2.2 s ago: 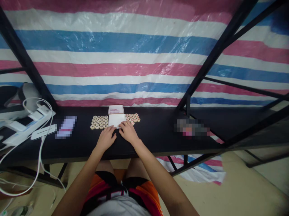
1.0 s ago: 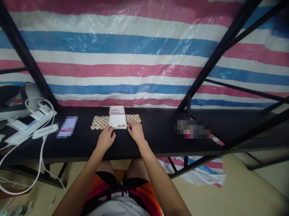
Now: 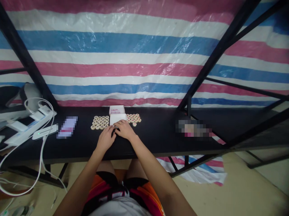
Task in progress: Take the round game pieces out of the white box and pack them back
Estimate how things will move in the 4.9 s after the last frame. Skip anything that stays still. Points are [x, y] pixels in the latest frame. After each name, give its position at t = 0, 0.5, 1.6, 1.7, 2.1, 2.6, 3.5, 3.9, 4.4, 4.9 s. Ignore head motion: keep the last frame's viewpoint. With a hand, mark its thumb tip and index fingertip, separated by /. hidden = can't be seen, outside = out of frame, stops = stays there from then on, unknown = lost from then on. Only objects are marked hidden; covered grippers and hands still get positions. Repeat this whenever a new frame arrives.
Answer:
round wooden game piece: [135, 124] hidden [116, 122] [114, 122] [112, 126] stops
round wooden game piece: hidden hidden hidden hidden [133, 121] [133, 121] [133, 122] [129, 121] [125, 123] [123, 123]
right hand: [116, 129]/[114, 126] [129, 124]/[128, 120] [116, 122]/[114, 122] [115, 123]/[113, 123] [115, 126]/[111, 126] [135, 123]/[130, 119] [134, 123]/[133, 120] [129, 121]/[128, 121] [126, 123]/[123, 123] [122, 125]/[122, 125]

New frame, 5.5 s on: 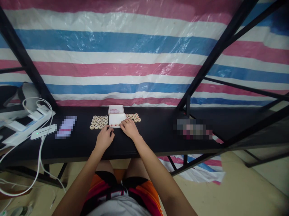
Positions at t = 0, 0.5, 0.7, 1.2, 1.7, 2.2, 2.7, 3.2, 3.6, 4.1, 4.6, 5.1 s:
round wooden game piece: hidden hidden hidden hidden [134, 120] [134, 121] [118, 121] [117, 123] [117, 123] stops
right hand: [121, 124]/[121, 125] [121, 124]/[121, 125] [121, 124]/[122, 124] [129, 121]/[128, 120] [134, 123]/[134, 121] [135, 123]/[135, 122] [119, 122]/[118, 122] [117, 122]/[118, 124] [117, 121]/[119, 123] [125, 117]/[123, 119] [123, 122]/[120, 121] [121, 121]/[122, 122]

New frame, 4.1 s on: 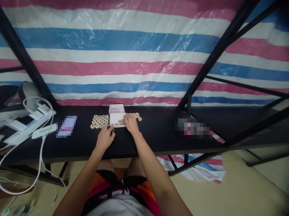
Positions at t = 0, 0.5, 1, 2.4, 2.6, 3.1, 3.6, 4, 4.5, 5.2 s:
round wooden game piece: hidden hidden hidden [131, 119] [131, 120] [132, 119] [116, 121] stops
right hand: [125, 116]/[124, 119] [123, 121]/[121, 120] [122, 121]/[123, 121] [131, 121]/[130, 120] [131, 121]/[130, 121] [132, 121]/[131, 118] [117, 121]/[115, 121] [115, 122]/[116, 124] [114, 124]/[115, 123] [118, 124]/[116, 122]

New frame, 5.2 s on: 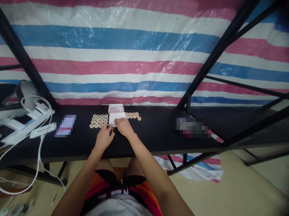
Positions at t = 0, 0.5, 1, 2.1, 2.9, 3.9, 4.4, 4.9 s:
right hand: [117, 124]/[115, 122] [116, 123]/[115, 122] [116, 124]/[116, 124] [130, 121]/[129, 118] [130, 120]/[129, 119] [127, 119]/[125, 119] stops

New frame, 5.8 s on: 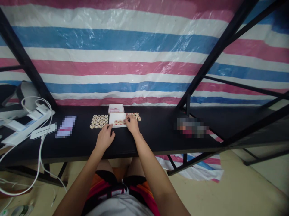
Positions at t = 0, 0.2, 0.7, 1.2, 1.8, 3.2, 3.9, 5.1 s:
round wooden game piece: [126, 119] [126, 119] [126, 119] [124, 118] [112, 120] stops
right hand: [127, 119]/[125, 119] [127, 119]/[125, 119] [127, 119]/[125, 119] [124, 119]/[122, 118] [112, 121]/[111, 122] [129, 120]/[127, 120] [128, 117]/[126, 116] [122, 118]/[122, 121]

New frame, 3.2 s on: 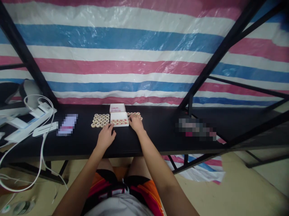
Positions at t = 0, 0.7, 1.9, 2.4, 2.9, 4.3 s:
round wooden game piece: [130, 118] [129, 115] [124, 117] stops
round wooden game piece: [137, 117] [137, 117] [137, 117] [136, 117] [135, 118] [130, 115]
right hand: [130, 119]/[129, 119] [129, 116]/[128, 115] [123, 117]/[124, 120] [130, 115]/[128, 115] [135, 119]/[134, 115] [131, 117]/[130, 116]

